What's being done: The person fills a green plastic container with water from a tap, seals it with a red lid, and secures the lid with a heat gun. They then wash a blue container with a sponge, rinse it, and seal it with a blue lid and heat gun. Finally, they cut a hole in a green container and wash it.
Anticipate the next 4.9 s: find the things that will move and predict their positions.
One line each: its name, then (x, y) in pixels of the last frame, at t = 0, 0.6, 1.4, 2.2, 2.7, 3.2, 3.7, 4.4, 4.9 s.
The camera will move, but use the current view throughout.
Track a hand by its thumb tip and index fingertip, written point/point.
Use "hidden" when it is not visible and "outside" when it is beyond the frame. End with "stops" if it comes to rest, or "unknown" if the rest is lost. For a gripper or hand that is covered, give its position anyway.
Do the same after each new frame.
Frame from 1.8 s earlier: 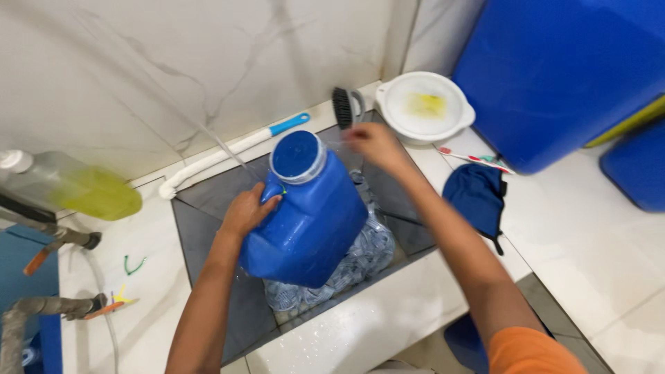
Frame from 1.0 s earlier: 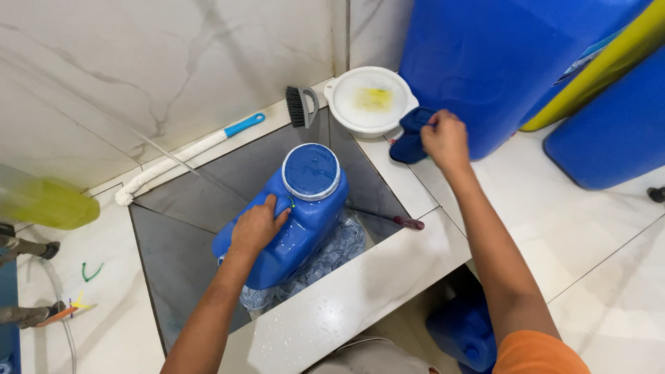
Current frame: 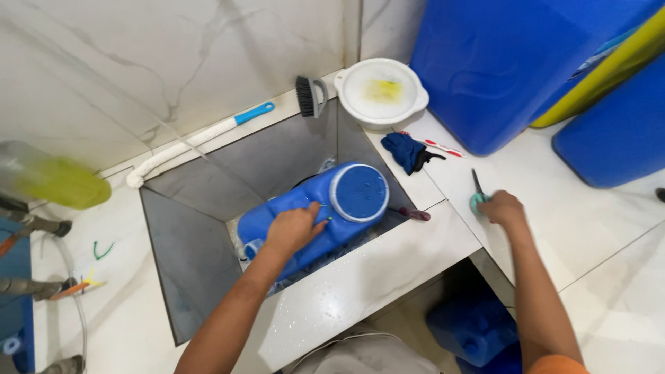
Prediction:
blue plastic jerrycan: (306, 223) (320, 222) (322, 220) (272, 233) (269, 218) (260, 212) (262, 211) stops
round blue lid: (359, 192) (374, 199) (375, 202) (278, 175) (189, 194) (182, 194) (190, 192) (196, 191) (202, 189)
scissors with mint green handles: (479, 194) (380, 206) (347, 181) (332, 115) (155, 137) (269, 179) (285, 189) (273, 222) (284, 183)
large clear plastic seal ring: (353, 218) (362, 224) (357, 219) (303, 201) hidden hidden hidden hidden hidden
small clear plastic seal: (253, 250) (271, 250) (272, 253) (275, 234) (277, 223) (278, 183) (296, 204) (306, 204) (314, 204)
left hand: (325, 223)/(312, 212) (340, 230)/(328, 219) (338, 232)/(327, 221) (261, 224)/(247, 220) (233, 193)/(236, 193) (220, 170)/(227, 174) (234, 181)/(241, 185) (247, 181)/(251, 183) (255, 181)/(257, 183)
right hand: (474, 200)/(483, 203) (395, 190)/(383, 219) (369, 183)/(363, 167) (350, 116)/(351, 102) (164, 148)/(174, 152) (281, 174)/(298, 195) (292, 191)/(301, 205) (297, 207)/(292, 202) (301, 191)/(300, 181)

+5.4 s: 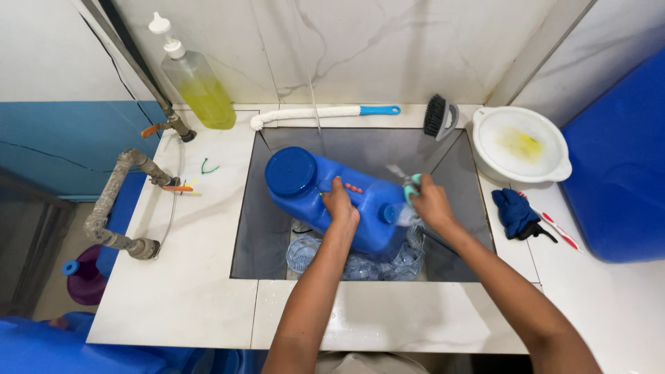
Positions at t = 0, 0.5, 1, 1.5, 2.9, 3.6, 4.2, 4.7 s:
blue plastic jerrycan: (341, 206) (337, 217) (356, 207) (370, 201) (331, 217) (320, 218) (330, 222) (372, 209)
round blue lid: (291, 171) (295, 158) (366, 154) (412, 160) (292, 171) (267, 177) (298, 174) (415, 212)
scissors with mint green handles: (406, 182) (312, 179) (204, 230) stops
yellow sponge: (523, 143) (523, 143) (523, 143) (517, 126) (314, 211) (357, 226) (345, 174) (407, 173)
left hand: (339, 177)/(341, 179) (315, 197)/(317, 201) (344, 192)/(336, 180) (381, 187)/(364, 182) (295, 207)/(286, 220) (272, 205)/(268, 225) (286, 207)/(275, 208) (377, 194)/(365, 189)
right hand: (411, 191)/(419, 180) (329, 191)/(337, 174) (271, 174)/(269, 162) (493, 141)/(507, 115) (321, 227)/(317, 217) (352, 222)/(352, 214) (349, 187)/(356, 173) (413, 170)/(405, 179)

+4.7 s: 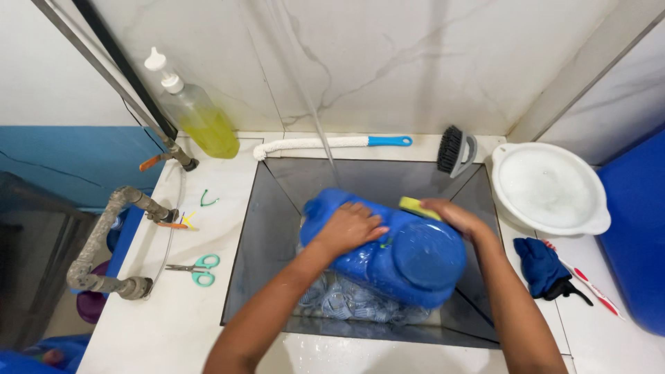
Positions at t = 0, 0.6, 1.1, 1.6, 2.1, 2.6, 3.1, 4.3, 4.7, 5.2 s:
blue plastic jerrycan: (379, 249) (355, 251) (340, 261) (320, 264) (328, 260) (358, 245) (367, 231) (341, 243) (367, 226) (371, 237)
round blue lid: (427, 256) (300, 258) (268, 276) (262, 301) (285, 295) (370, 259) (396, 202) (313, 186) (385, 173) (406, 176)
yellow sponge: (419, 209) (396, 196) (368, 192) (342, 243) (349, 244) (549, 192) stops
left hand: (385, 233)/(372, 225) (365, 221)/(356, 202) (335, 254)/(328, 234) (274, 226)/(272, 234) (282, 223)/(278, 229) (334, 211)/(323, 198) (358, 182)/(349, 186) (312, 225)/(305, 226) (347, 186)/(342, 170) (379, 215)/(367, 206)
right hand: (426, 202)/(418, 210) (401, 183)/(403, 182) (376, 196)/(371, 190) (336, 253)/(348, 236) (356, 257)/(356, 245) (474, 157)/(475, 146) (335, 146)/(333, 154) (341, 145)/(339, 150) (339, 148)/(337, 154) (330, 145)/(326, 146)

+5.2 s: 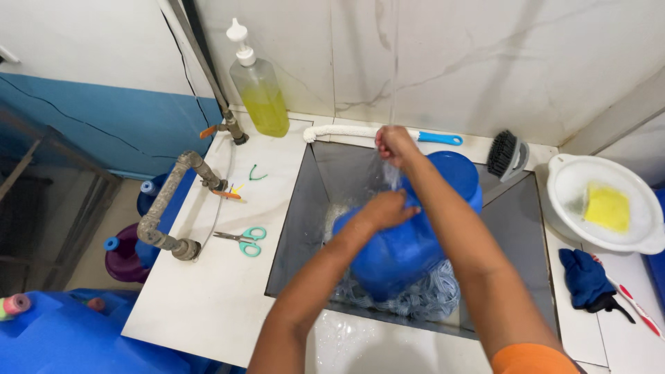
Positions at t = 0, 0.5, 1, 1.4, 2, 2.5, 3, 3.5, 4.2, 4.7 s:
blue plastic jerrycan: (405, 231) (410, 234) (405, 237) (401, 237) (387, 244) (387, 259) (379, 249) (377, 246) (385, 247) (385, 230)
round blue lid: (450, 175) (444, 173) (445, 220) (441, 222) (433, 173) (370, 150) (394, 135) (372, 139) (294, 193) (262, 222)
left hand: (417, 210)/(404, 200) (428, 206)/(415, 203) (396, 216)/(392, 203) (393, 222)/(392, 210) (374, 237)/(373, 228) (370, 256)/(368, 246) (359, 241)/(354, 233) (357, 241)/(353, 230) (366, 241)/(360, 227) (371, 207)/(359, 200)
right hand: (377, 135)/(373, 135) (403, 150)/(428, 129) (432, 245)/(413, 208) (449, 258)/(407, 215) (451, 155)/(427, 154) (374, 135)/(379, 144) (381, 166)/(383, 162) (382, 162)/(375, 156) (305, 205)/(306, 196) (382, 133)/(378, 134)

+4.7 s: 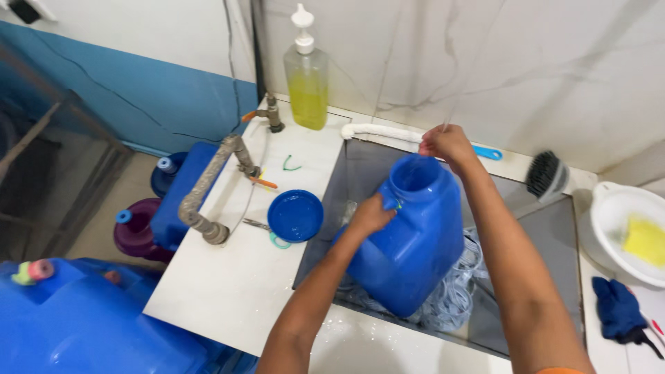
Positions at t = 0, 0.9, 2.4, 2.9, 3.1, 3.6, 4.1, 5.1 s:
blue plastic jerrycan: (405, 237) (412, 231) (395, 239) (422, 234) (413, 239) (398, 157) (316, 121) (330, 102)
left hand: (394, 211)/(382, 203) (400, 199)/(394, 183) (375, 213)/(360, 209) (415, 196)/(408, 177) (409, 202)/(395, 201) (325, 225)/(341, 233) (180, 231)/(211, 212) (189, 222)/(216, 206)
right hand: (418, 138)/(412, 139) (420, 141)/(415, 148) (423, 152)/(419, 153) (422, 156)/(420, 155) (415, 207)/(414, 172) (426, 76)/(438, 38) outside outside

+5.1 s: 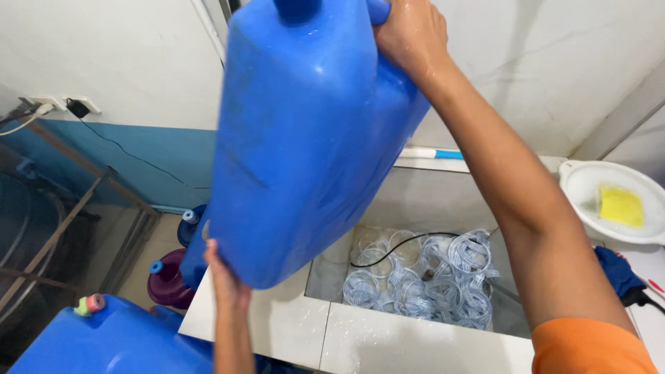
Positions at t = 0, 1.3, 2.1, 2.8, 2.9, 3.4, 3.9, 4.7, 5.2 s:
blue plastic jerrycan: (312, 135) (536, 155) (628, 200) hidden hidden outside outside outside outside
left hand: (212, 248)/(233, 236) (310, 79)/(311, 52) (424, 247)/(432, 201) outside outside outside outside (502, 277)/(513, 279) (468, 257)/(479, 258)
right hand: (363, 32)/(384, 29) (480, 199)/(472, 192) outside unknown

